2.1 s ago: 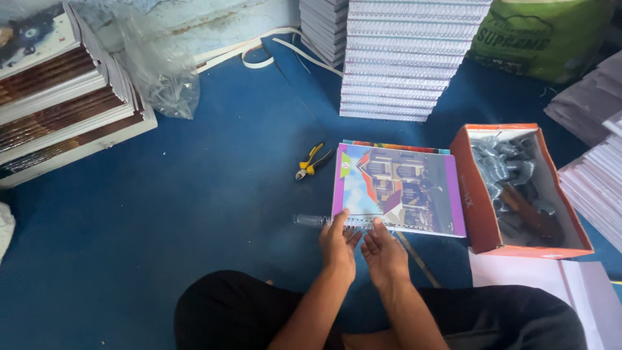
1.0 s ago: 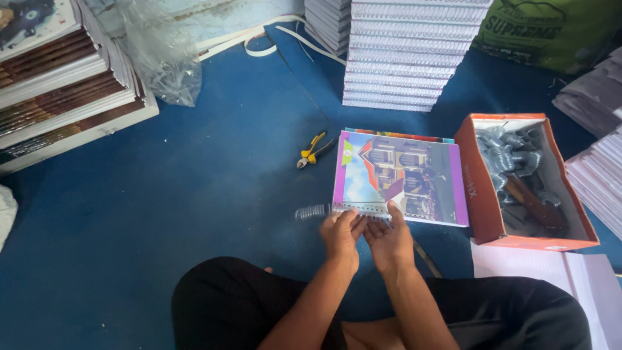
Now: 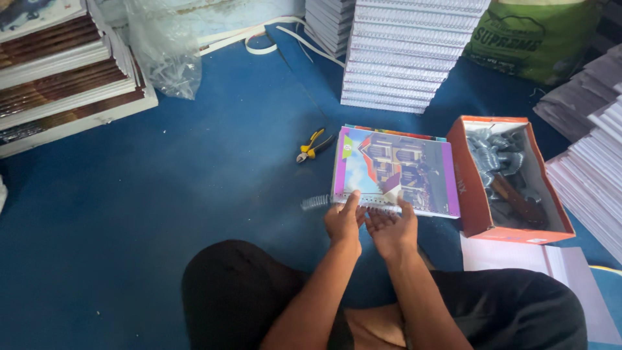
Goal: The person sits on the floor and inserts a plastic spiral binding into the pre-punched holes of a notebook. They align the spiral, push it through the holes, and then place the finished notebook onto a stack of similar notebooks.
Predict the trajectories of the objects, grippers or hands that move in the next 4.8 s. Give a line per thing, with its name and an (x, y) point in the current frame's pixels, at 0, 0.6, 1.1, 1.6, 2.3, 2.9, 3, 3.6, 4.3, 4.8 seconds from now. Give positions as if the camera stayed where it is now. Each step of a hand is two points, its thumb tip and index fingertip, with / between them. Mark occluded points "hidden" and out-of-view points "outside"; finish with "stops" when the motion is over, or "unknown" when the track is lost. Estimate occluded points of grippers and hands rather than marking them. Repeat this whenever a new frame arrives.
right hand: (401, 202)/(384, 206) (399, 202)/(385, 199) (388, 202)/(386, 196) (386, 200)/(377, 201) (406, 200)/(385, 212) (395, 199)/(385, 204) (397, 204)/(390, 204) stops

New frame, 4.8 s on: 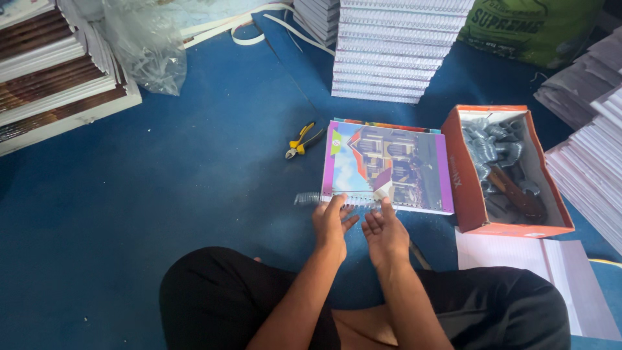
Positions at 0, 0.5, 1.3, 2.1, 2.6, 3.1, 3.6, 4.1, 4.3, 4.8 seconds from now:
left hand: (342, 194)/(345, 194) (336, 192)/(340, 200) (338, 193)/(343, 193) (339, 189)/(342, 199) (338, 187)/(340, 198) (339, 191)/(339, 199) (333, 194)/(337, 194) (334, 188)/(335, 191) (333, 191)/(333, 189) (325, 187)/(333, 186)
right hand: (388, 202)/(378, 208) (395, 206)/(382, 205) (393, 202)/(385, 202) (377, 202)/(375, 199) (389, 202)/(377, 199) (396, 200)/(381, 197) (403, 200)/(388, 205) (393, 202)/(384, 200) (392, 200)/(383, 198) (397, 199)/(387, 200)

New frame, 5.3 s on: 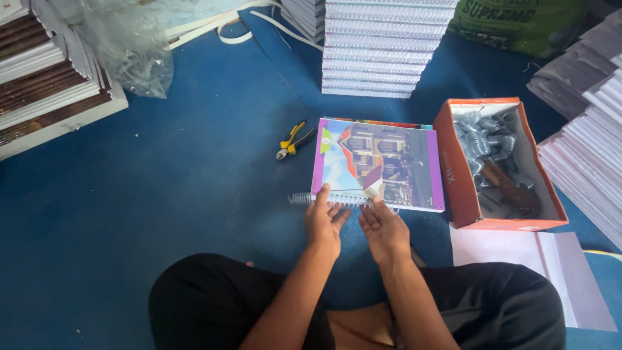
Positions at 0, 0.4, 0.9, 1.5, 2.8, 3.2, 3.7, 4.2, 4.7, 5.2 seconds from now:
left hand: (325, 189)/(329, 192) (322, 188)/(327, 200) (329, 193)/(334, 198) (337, 199)/(336, 191) (326, 194)/(329, 199) (334, 196)/(334, 207) (323, 194)/(326, 208) (321, 191)/(326, 202) (341, 203)/(342, 198) (332, 197)/(337, 198)
right hand: (380, 201)/(375, 202) (376, 204)/(370, 202) (396, 200)/(381, 203) (382, 198)/(374, 204) (406, 205)/(393, 201) (388, 205)/(378, 199) (380, 205)/(377, 200) (375, 207)/(373, 203) (381, 202)/(374, 204) (386, 198)/(376, 210)

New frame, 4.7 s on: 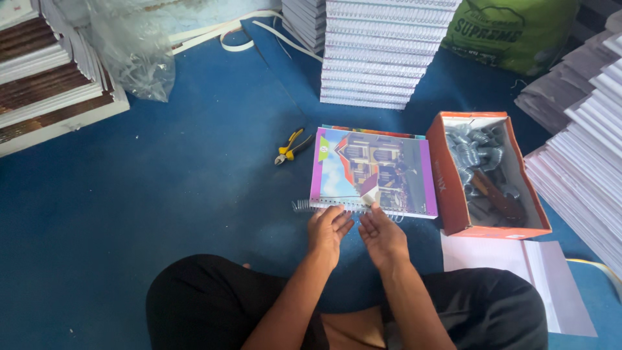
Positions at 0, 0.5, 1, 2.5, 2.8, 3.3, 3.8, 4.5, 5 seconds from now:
left hand: (339, 207)/(339, 203) (330, 201)/(334, 203) (319, 194)/(321, 203) (331, 198)/(332, 203) (330, 201)/(333, 201) (324, 204)/(327, 201) (326, 193)/(329, 201) (332, 200)/(334, 198) (343, 203)/(340, 202)
right hand: (377, 208)/(370, 210) (382, 204)/(372, 216) (404, 210)/(389, 207) (381, 205)/(375, 214) (399, 206)/(384, 207) (408, 211)/(393, 207) (392, 207)/(386, 201) (388, 205)/(379, 217) (388, 206)/(380, 218)

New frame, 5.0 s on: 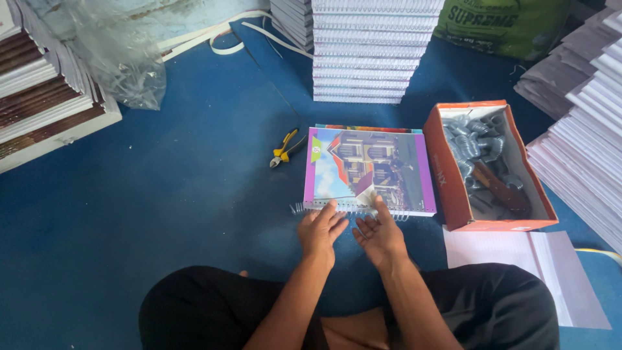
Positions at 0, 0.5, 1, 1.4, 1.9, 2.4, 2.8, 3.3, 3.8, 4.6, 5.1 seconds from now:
left hand: (333, 204)/(332, 203) (338, 206)/(338, 202) (326, 201)/(327, 201) (329, 197)/(329, 209) (339, 200)/(339, 210) (330, 200)/(328, 210) (328, 198)/(328, 207) (325, 200)/(323, 207) (321, 201)/(321, 207) (343, 209)/(340, 200) (321, 202)/(325, 200)
right hand: (380, 204)/(374, 216) (385, 204)/(374, 212) (406, 207)/(388, 213) (395, 208)/(391, 201) (388, 206)/(385, 205) (387, 208)/(384, 206) (409, 205)/(396, 205) (408, 207)/(394, 205) (397, 209)/(388, 206) (391, 201)/(378, 212) (393, 203)/(382, 209)

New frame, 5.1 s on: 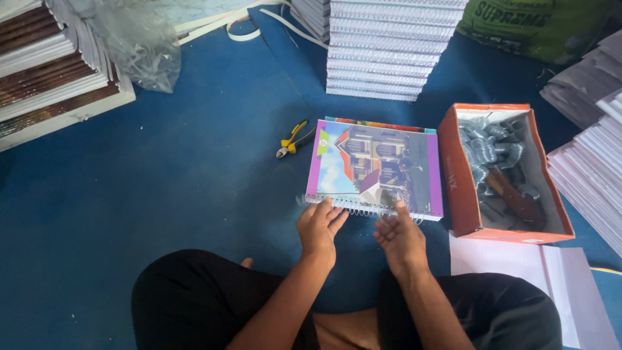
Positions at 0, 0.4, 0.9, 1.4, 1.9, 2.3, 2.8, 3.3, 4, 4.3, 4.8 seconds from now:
left hand: (327, 198)/(332, 196) (317, 197)/(321, 199) (347, 205)/(344, 196) (333, 203)/(338, 201) (316, 199)/(322, 197) (319, 193)/(328, 198) (350, 205)/(352, 202) (329, 199)/(337, 199) (341, 199)/(342, 207) (354, 209)/(351, 202) (323, 202)/(329, 200)
right hand: (402, 204)/(390, 210) (426, 208)/(405, 218) (396, 204)/(386, 213) (390, 206)/(384, 218) (398, 205)/(388, 215) (395, 208)/(391, 215) (403, 204)/(394, 215) (434, 207)/(417, 218) (402, 212)/(393, 210) (395, 204)/(385, 216) (392, 207)/(386, 218)

